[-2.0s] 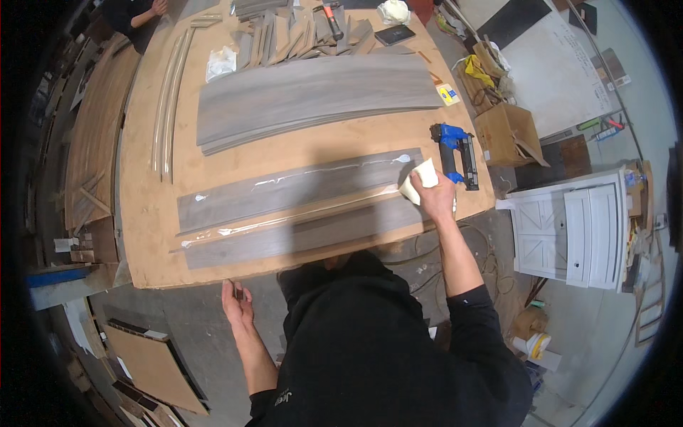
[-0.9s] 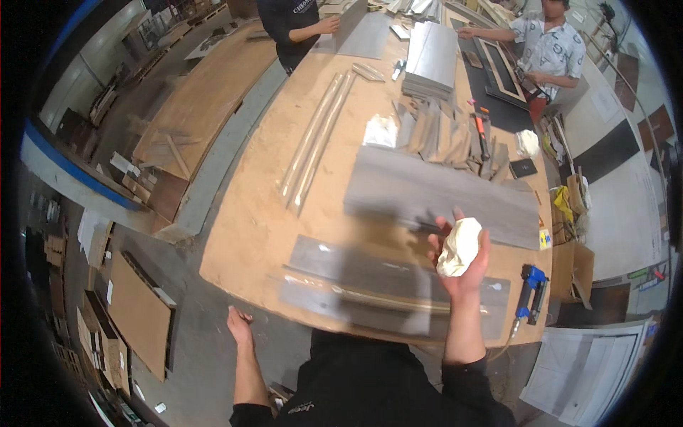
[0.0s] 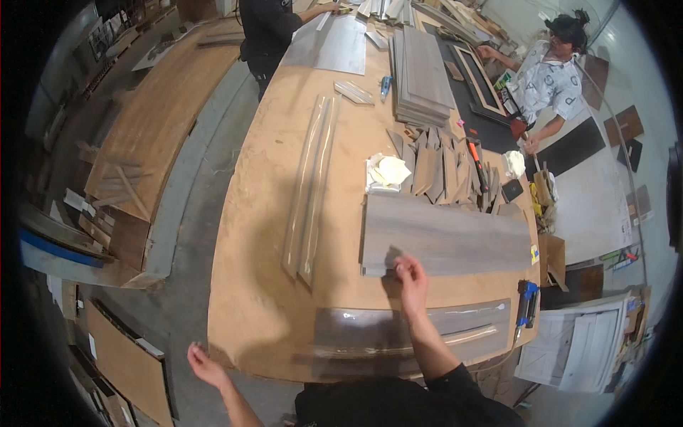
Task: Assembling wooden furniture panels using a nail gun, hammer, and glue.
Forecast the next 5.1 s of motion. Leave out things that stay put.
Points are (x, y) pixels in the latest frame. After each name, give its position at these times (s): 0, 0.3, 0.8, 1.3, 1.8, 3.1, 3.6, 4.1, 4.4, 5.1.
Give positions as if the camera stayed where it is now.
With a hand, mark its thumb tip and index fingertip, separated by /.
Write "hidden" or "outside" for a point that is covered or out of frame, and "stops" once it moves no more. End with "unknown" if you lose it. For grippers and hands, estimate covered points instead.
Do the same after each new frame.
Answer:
long mitered gray trim strip: (400, 350) (400, 350) (400, 350) (400, 350) (400, 350) (419, 336) (462, 342) (450, 335) (444, 321) (436, 310)
left hand: (197, 346)/(199, 342) (360, 329)/(355, 299) (444, 375)/(452, 324) (434, 393)/(439, 356) (412, 390)/(429, 372) (411, 347)/(416, 332) (437, 366)/(438, 350) (436, 349)/(458, 336) (431, 331)/(454, 318) (420, 326)/(432, 306)
right hand: (400, 263)/(402, 253) (396, 319)/(395, 301) (458, 381)/(458, 374) (448, 376)/(445, 372) (431, 370)/(433, 364) (431, 396)/(431, 395) (456, 364)/(459, 350) (483, 323)/(466, 320) (480, 312)/(462, 311) (495, 303)/(502, 296)

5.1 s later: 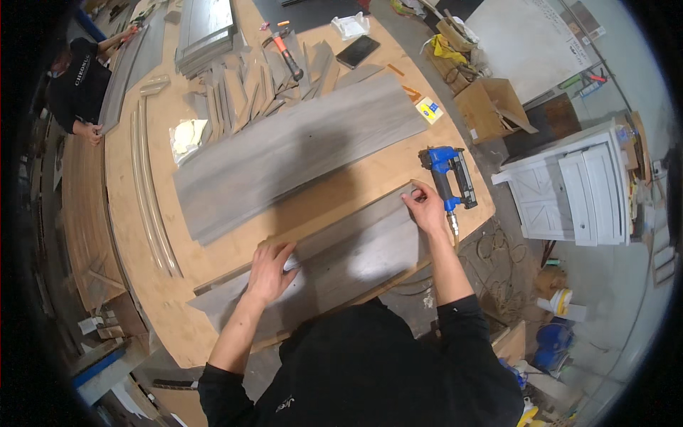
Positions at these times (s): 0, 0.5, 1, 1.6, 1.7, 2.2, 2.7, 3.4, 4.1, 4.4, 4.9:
long mitered gray trim strip: (318, 240) (309, 242) (300, 251) (293, 252) (293, 252) (297, 252) (299, 253) (300, 253) (301, 239) stops
long mitered gray trim strip: (140, 189) (140, 189) (140, 189) (140, 189) (140, 189) (140, 189) (140, 189) (140, 189) (139, 197) (135, 190) (167, 219)
left hand: (295, 270)/(293, 244) (300, 261)/(297, 239) (258, 269)/(244, 252) (208, 289)/(201, 289) (208, 290)/(201, 291) (208, 290)/(201, 287) (206, 289)/(204, 291) (196, 276)/(194, 278) (175, 275)/(156, 258) (160, 262)/(145, 256) (235, 295)/(229, 280)
right hand: (404, 197)/(414, 183) (410, 193)/(418, 180) (421, 184)/(423, 174) (424, 182)/(424, 172) (423, 183)/(423, 172) (423, 184)/(425, 174) (424, 187)/(424, 177) (424, 184)/(425, 176) (427, 179)/(427, 173) (431, 181)/(430, 174) (272, 248)/(265, 230)

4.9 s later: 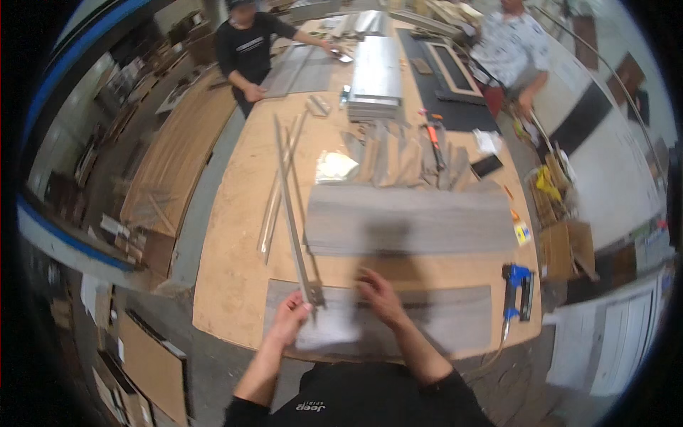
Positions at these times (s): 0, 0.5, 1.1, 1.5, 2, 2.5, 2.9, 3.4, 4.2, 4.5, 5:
long mitered gray trim strip: (289, 213) (334, 281) (392, 353) (399, 351) (382, 352) (381, 342) (395, 330) (378, 335) (359, 340) (350, 340) (352, 340)
left hand: (308, 304)/(308, 290) (359, 355)/(365, 348) (338, 369)/(343, 350) (349, 363)/(354, 345) (350, 360)/(356, 342) (359, 347)/(368, 334) (286, 349)/(281, 336) (270, 341)/(269, 335) (301, 355)/(276, 340) (303, 356)/(278, 341) (308, 356)/(285, 342)
right hand: (366, 284)/(366, 269) (425, 343)/(435, 317) (480, 346)/(482, 344) (479, 336)/(474, 346) (477, 335)/(473, 342) (494, 331)/(491, 339) (495, 333)/(502, 317) (501, 326)/(507, 315) (342, 343)/(330, 331) (330, 343)/(316, 338) (330, 343)/(319, 338)

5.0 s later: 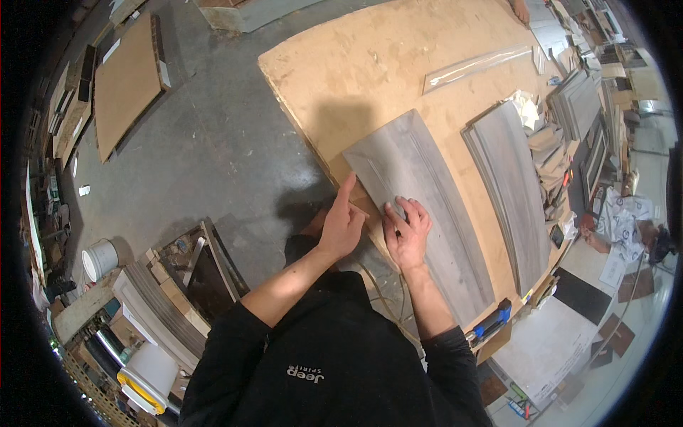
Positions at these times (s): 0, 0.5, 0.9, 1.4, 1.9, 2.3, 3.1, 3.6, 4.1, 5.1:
long mitered gray trim strip: (404, 235) (405, 237) (405, 232) (404, 231) (404, 228) (405, 228) (407, 233) (412, 238) (413, 234) (412, 260)
left hand: (358, 211)/(349, 174) (318, 194)/(315, 182) (313, 181)/(333, 180) (365, 223)/(359, 193) (377, 231)/(367, 202) (376, 254)/(372, 225) (341, 175)/(334, 151) (354, 153)/(353, 144) (356, 152)/(355, 144) (335, 121)/(332, 119)
right hand: (390, 219)/(388, 206) (394, 219)/(390, 205) (396, 218)/(391, 205) (396, 222)/(392, 204) (400, 222)/(391, 204) (402, 223)/(392, 205) (392, 220)/(390, 204) (384, 220)/(391, 203) (368, 188)/(380, 170) (469, 331)/(469, 326)

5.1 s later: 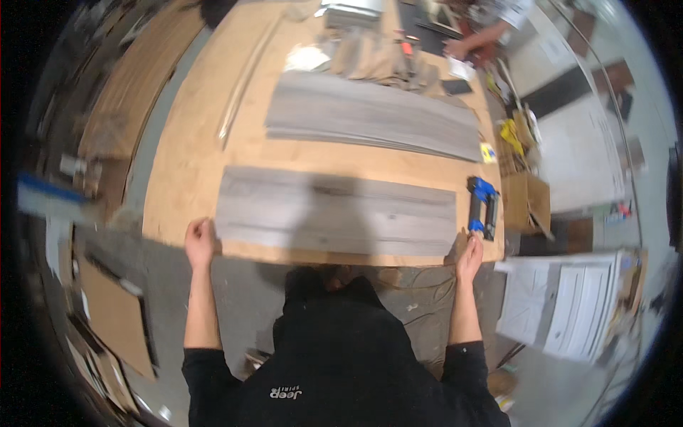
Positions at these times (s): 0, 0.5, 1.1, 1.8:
bunch of short mitered trim pieces: hidden (358, 51) (363, 52) (306, 157)
left hand: (207, 219)/(206, 220) (260, 151)/(263, 147) (382, 75)/(375, 59) (308, 171)/(295, 141)
right hand: (472, 238)/(472, 233) (469, 246)/(477, 239) (444, 273)/(456, 267) (347, 232)/(361, 204)

